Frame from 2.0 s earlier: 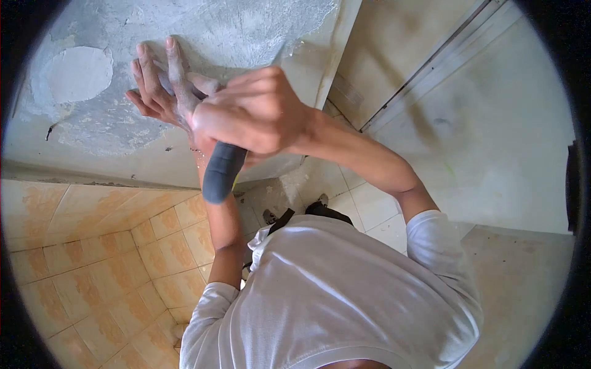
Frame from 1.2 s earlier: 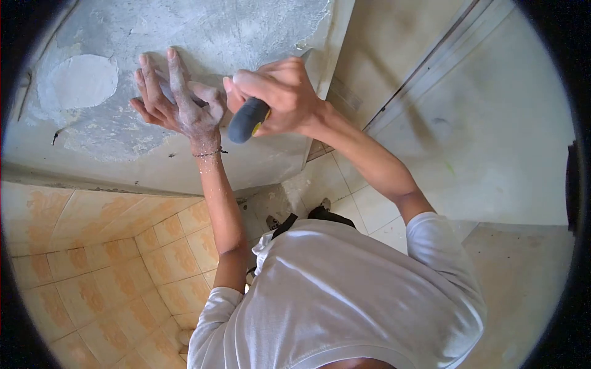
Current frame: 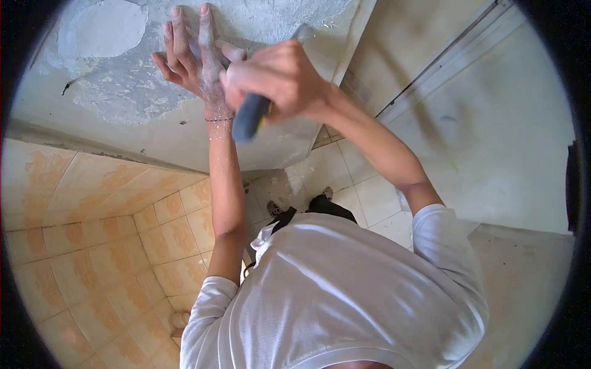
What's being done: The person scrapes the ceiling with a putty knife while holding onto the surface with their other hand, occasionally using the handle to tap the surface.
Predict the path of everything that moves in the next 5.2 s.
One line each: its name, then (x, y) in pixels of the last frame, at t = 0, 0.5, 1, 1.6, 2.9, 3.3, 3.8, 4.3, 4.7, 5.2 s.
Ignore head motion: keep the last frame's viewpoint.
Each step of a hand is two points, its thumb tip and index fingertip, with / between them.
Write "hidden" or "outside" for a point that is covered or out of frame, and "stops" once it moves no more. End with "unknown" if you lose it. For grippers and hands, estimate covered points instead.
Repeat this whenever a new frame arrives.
putty knife with gray and yellow handle: (262, 96) (281, 71) (252, 84) (260, 88) (262, 95) (260, 91) (290, 73) (260, 103) (259, 113) (298, 73)
left hand: (229, 35)/(208, 10) (238, 33)/(211, 8) (217, 31)/(198, 5) (233, 30)/(209, 6) (231, 33)/(209, 8) (234, 34)/(208, 9) (243, 34)/(214, 7) (238, 34)/(210, 8) (234, 37)/(207, 10) (228, 41)/(210, 7)
right hand: (239, 99)/(245, 88) (248, 76)/(260, 67) (226, 103)/(242, 83) (238, 96)/(246, 77) (243, 97)/(251, 88) (243, 91)/(251, 81) (260, 77)/(267, 71) (237, 105)/(242, 101) (245, 102)/(251, 98) (267, 76)/(272, 70)

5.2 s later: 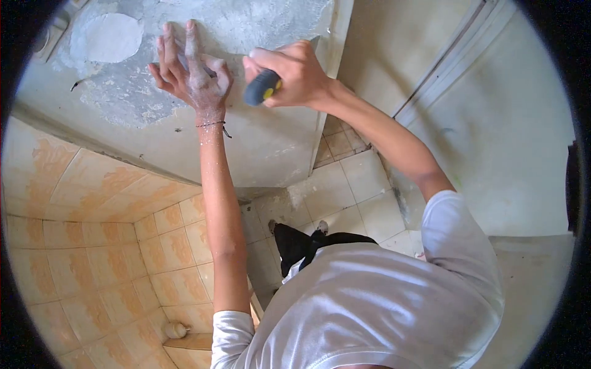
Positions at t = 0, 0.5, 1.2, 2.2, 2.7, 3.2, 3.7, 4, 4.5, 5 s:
putty knife with gray and yellow handle: (273, 77) (270, 90) (265, 94) (263, 76) (259, 100) (273, 84) (271, 95) (276, 78) (269, 104) (278, 69)
right hand: (245, 82)/(248, 74) (250, 99)/(251, 88) (247, 111)/(252, 103) (240, 94)/(249, 82) (241, 104)/(249, 94) (254, 104)/(258, 93) (249, 102)/(251, 91) (255, 89)/(258, 76) (243, 107)/(252, 98) (258, 81)/(269, 71)

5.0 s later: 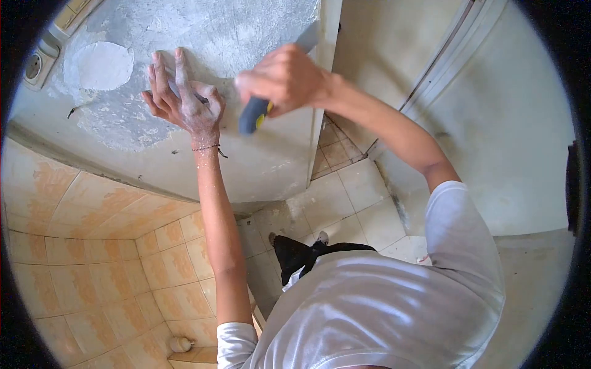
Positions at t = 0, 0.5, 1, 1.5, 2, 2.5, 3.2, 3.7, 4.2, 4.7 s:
putty knife with gray and yellow handle: (266, 94) (263, 104) (253, 128) (266, 91) (257, 96) (266, 118) (252, 103) (262, 102) (268, 88) (304, 87)
right hand: (248, 107)/(257, 97) (242, 117)/(251, 105) (233, 121)/(246, 112) (249, 101)/(259, 90) (239, 104)/(243, 95) (242, 113)/(252, 100) (233, 103)/(239, 95) (242, 112)/(248, 100) (247, 105)/(256, 97) (277, 96)/(290, 82)

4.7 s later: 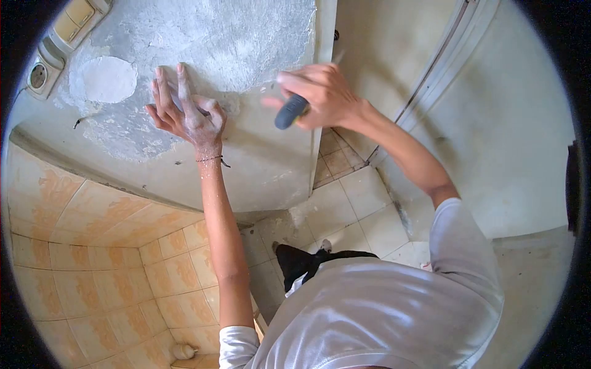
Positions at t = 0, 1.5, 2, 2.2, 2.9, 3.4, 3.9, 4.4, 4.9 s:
putty knife with gray and yellow handle: (301, 100) (309, 88) (305, 77) (306, 78) (304, 81) (304, 81) (305, 83) (306, 71) (302, 70)
right hand: (275, 109)/(287, 95) (305, 106)/(310, 74) (300, 95)/(304, 66) (298, 95)/(304, 65) (298, 96)/(308, 64) (299, 94)/(307, 63) (299, 96)/(304, 69) (299, 87)/(307, 58) (296, 89)/(302, 60)

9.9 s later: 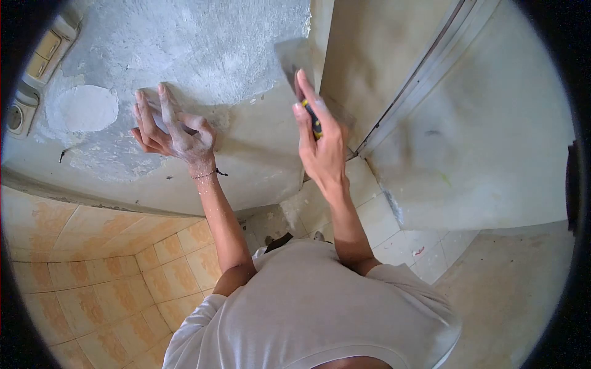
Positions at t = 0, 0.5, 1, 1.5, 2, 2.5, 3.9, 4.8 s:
putty knife with gray and yellow handle: (302, 89) (302, 85) (309, 78) (326, 58) (312, 87) (313, 87) (330, 21) (303, 88)
small gray piece of sandpaper: (173, 124) (173, 124) (174, 125) (173, 124) (172, 125) (172, 126) (172, 128) (184, 114)
right hand: (297, 101)/(302, 71) (295, 96)/(302, 63) (306, 90)/(310, 59) (324, 78)/(324, 48) (313, 98)/(314, 68) (310, 100)/(315, 67) (337, 31)/(327, 2) (304, 99)/(303, 66)

